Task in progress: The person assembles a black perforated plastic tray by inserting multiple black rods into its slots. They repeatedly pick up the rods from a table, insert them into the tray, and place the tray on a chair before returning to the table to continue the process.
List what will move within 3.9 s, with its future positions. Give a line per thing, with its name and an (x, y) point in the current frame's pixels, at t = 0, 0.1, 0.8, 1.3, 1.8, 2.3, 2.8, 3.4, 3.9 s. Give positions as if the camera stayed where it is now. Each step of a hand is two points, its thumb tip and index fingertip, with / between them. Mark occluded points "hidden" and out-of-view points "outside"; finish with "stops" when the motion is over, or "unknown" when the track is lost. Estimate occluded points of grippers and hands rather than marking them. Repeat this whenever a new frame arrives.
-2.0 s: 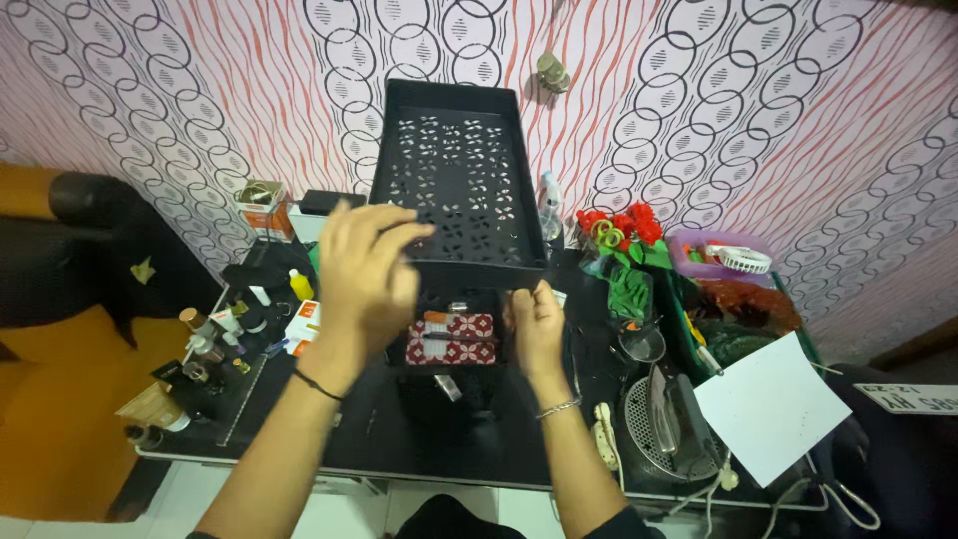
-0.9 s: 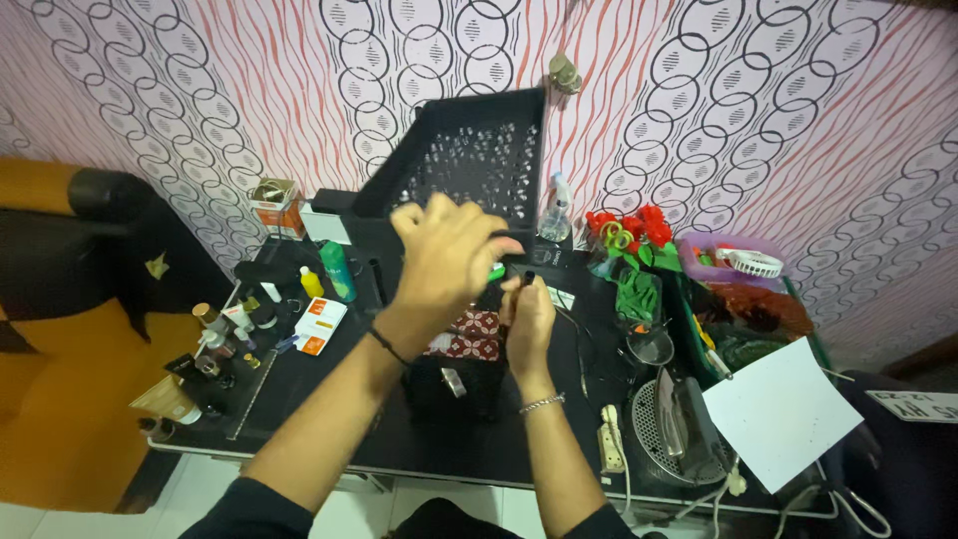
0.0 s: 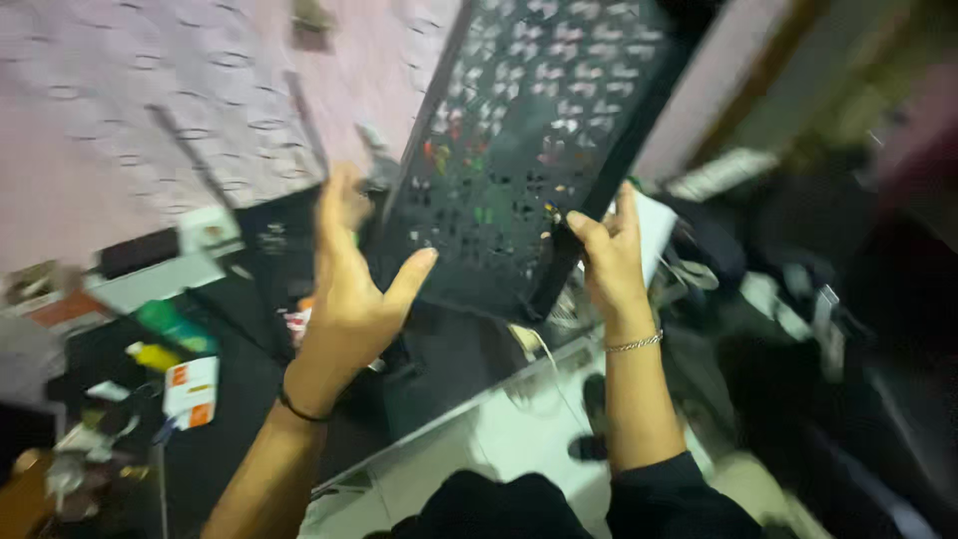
black perforated plastic tray: (536, 135) (559, 202) outside outside outside outside outside outside hidden
left hand: (425, 260)/(348, 173) (474, 293)/(444, 221) (679, 538)/(692, 503) outside outside outside (697, 536)/(679, 501) (554, 462)/(550, 451) (526, 411)/(521, 403)
right hand: (572, 218)/(596, 172) (598, 259)/(610, 231) outside outside outside outside outside (653, 433)/(649, 425) (642, 315)/(646, 316)

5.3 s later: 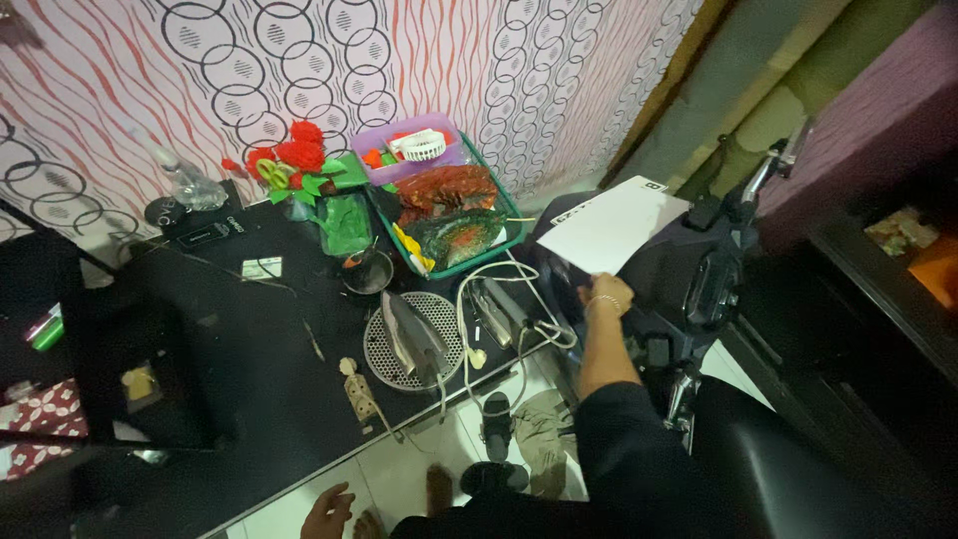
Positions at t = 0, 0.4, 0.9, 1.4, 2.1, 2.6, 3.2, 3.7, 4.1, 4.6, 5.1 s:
white sheet of paper: (614, 228) (623, 228) (595, 231) (590, 230) (628, 205) (586, 209) (600, 227) (591, 255) (598, 231) (541, 267) (530, 264)
left hand: (354, 480)/(351, 473) (360, 483)/(354, 472) (371, 486)/(367, 477) (368, 508)/(361, 494) (371, 507)/(366, 499) (368, 515)/(362, 510) (371, 512)/(366, 503) (370, 512)/(370, 504) (365, 514)/(364, 507) outside outside
right hand: (595, 275)/(595, 274) (616, 270)/(608, 265) (607, 274)/(603, 272) (619, 231)/(621, 228) (664, 162)/(667, 150) (637, 172)/(640, 157) (659, 207)/(663, 191) (627, 263)/(661, 233) (617, 219)/(625, 213) (556, 298)/(569, 279) (541, 304)/(568, 281)

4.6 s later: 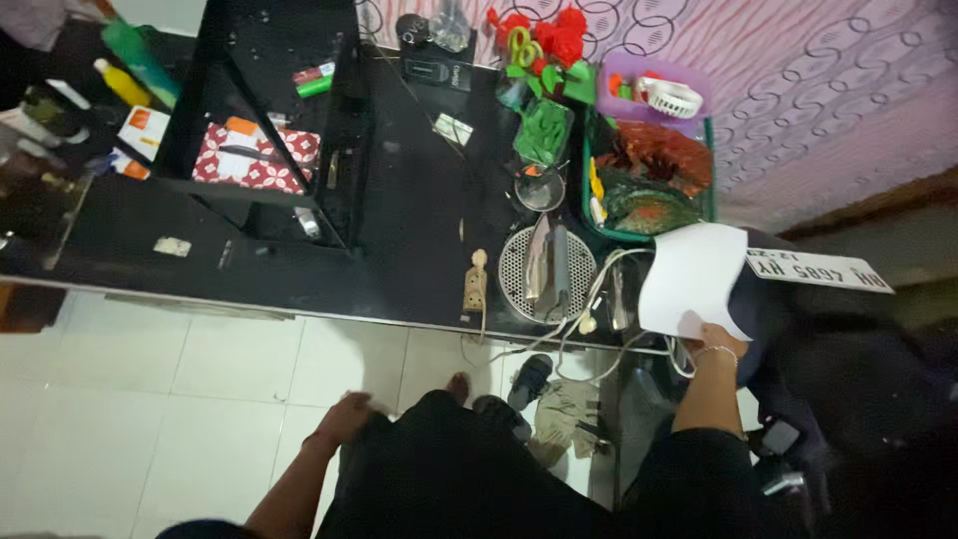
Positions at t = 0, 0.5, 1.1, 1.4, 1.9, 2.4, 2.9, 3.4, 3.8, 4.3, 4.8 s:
white sheet of paper: (695, 280) (689, 272) (664, 284) (662, 285) (628, 279) stops
black tiered plastic rack: (269, 105) (269, 105) (269, 105) (269, 105) (269, 105) (269, 105) (276, 112) (235, 118) (263, 110) (226, 120) (212, 119)
black rod: (269, 127) (269, 127) (269, 127) (269, 127) (269, 127) (269, 127) (259, 148) (117, 151) (104, 136) (328, 102) (278, 99)
black rod: hidden (88, 124) (88, 124) (88, 124) (88, 124) (88, 124) (103, 119) outside outside outside outside
left hand: (376, 404)/(377, 394) (312, 411)/(310, 408) (358, 396)/(355, 386) (350, 374)/(351, 362) (227, 344)/(247, 326) (110, 297)/(115, 271) (169, 172)/(135, 159) (43, 165)/(16, 124) (108, 173)/(101, 165) (6, 137)/outside (272, 165)/(264, 125)
right hand: (706, 320)/(727, 310) (698, 318)/(735, 314) (701, 329)/(752, 331) (631, 313)/(637, 303) (388, 312)/(389, 305) (293, 242)/(302, 225) (236, 184)/(251, 165) (294, 115)/(309, 91) (357, 87)/(390, 52) (288, 152)/(303, 138) (247, 101)/(281, 90)

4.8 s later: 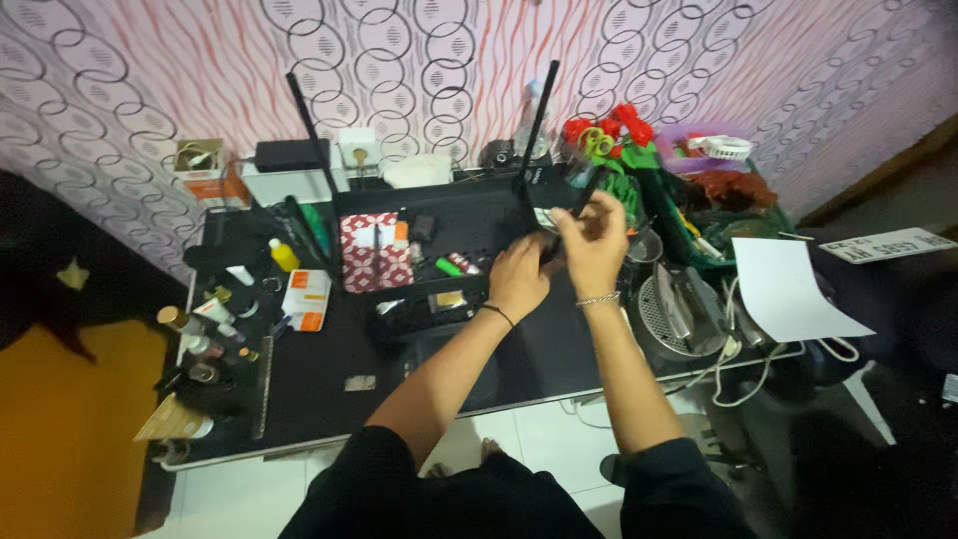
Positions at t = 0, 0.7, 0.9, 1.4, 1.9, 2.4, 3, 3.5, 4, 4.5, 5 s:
black rod: (579, 207) (583, 191) (691, 123) (570, 246) (716, 441) outside outside hidden hidden hidden hidden
left hand: (555, 260)/(543, 231) (557, 260)/(549, 247) (566, 261)/(557, 245) (591, 237)/(597, 228) (747, 461)/(737, 451) outside outside (709, 514)/(701, 517) (601, 468)/(589, 451) (332, 348)/(311, 335) (325, 292)/(305, 275)
right hand: (557, 214)/(587, 199) (570, 213)/(571, 190) (672, 136)/(688, 107) (658, 282)/(627, 271) (666, 476)/(667, 460) outside outside outside (692, 491)/(680, 478) (467, 382)/(460, 368) (322, 293)/(323, 258)

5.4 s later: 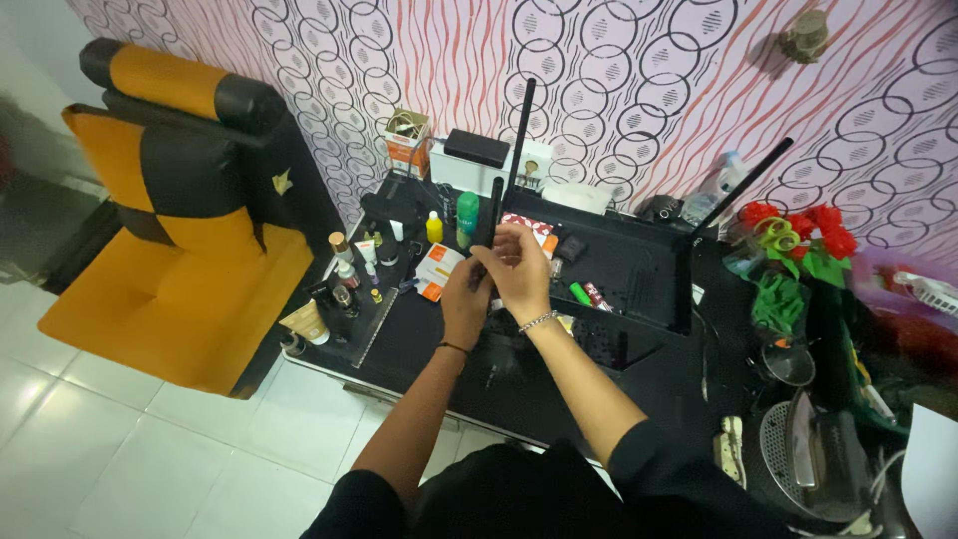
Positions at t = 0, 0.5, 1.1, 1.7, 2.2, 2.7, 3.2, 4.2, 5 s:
black rod: (488, 229) (493, 224) (525, 180) (475, 245) (574, 322) outside outside hidden hidden
left hand: (493, 272)/(485, 260) (491, 274)/(486, 260) (496, 277)/(492, 267) (490, 244)/(495, 231) (591, 346)/(602, 322) outside/(691, 533) outside outside (482, 294)/(487, 293)
right hand: (476, 251)/(497, 231) (483, 250)/(488, 233) (496, 224)/(494, 205) (548, 252)/(530, 259) (549, 373)/(544, 362) outside outside outside (571, 361)/(577, 350)

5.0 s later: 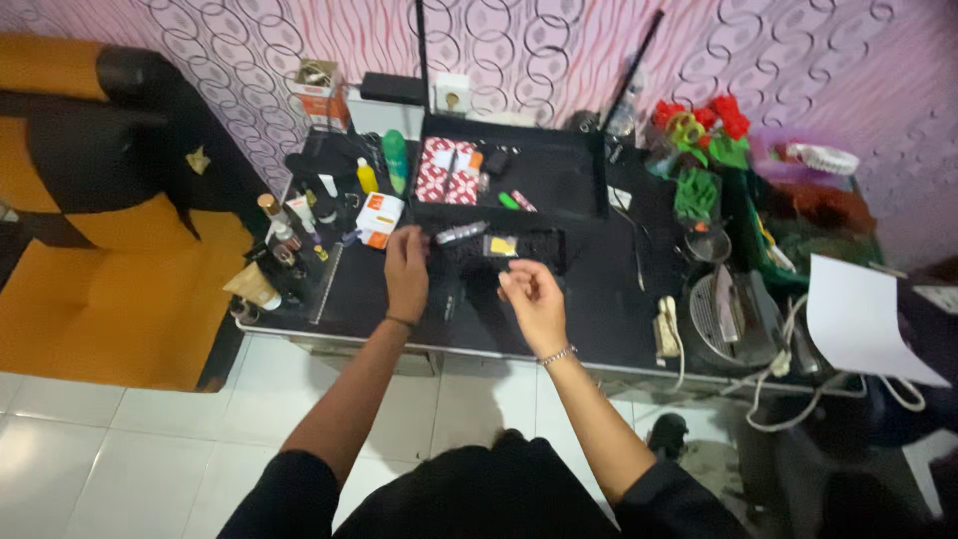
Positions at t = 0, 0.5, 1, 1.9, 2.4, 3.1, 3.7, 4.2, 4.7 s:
black rod: (424, 52) (424, 52) (404, 42) (401, 40) outside (521, 242) (609, 391) outside outside
left hand: (413, 236)/(419, 236) (417, 126)/(396, 112) (417, 124)/(416, 122) (421, 121)/(417, 125) (397, 80)/(389, 68) (524, 216)/(532, 204) (615, 413)/(608, 387) outside outside
right hand: (505, 280)/(510, 269) (440, 93)/(446, 76) (381, 16)/(393, 21) (386, 30)/(397, 15) outside (523, 271)/(512, 261) (556, 450)/(562, 436) outside outside

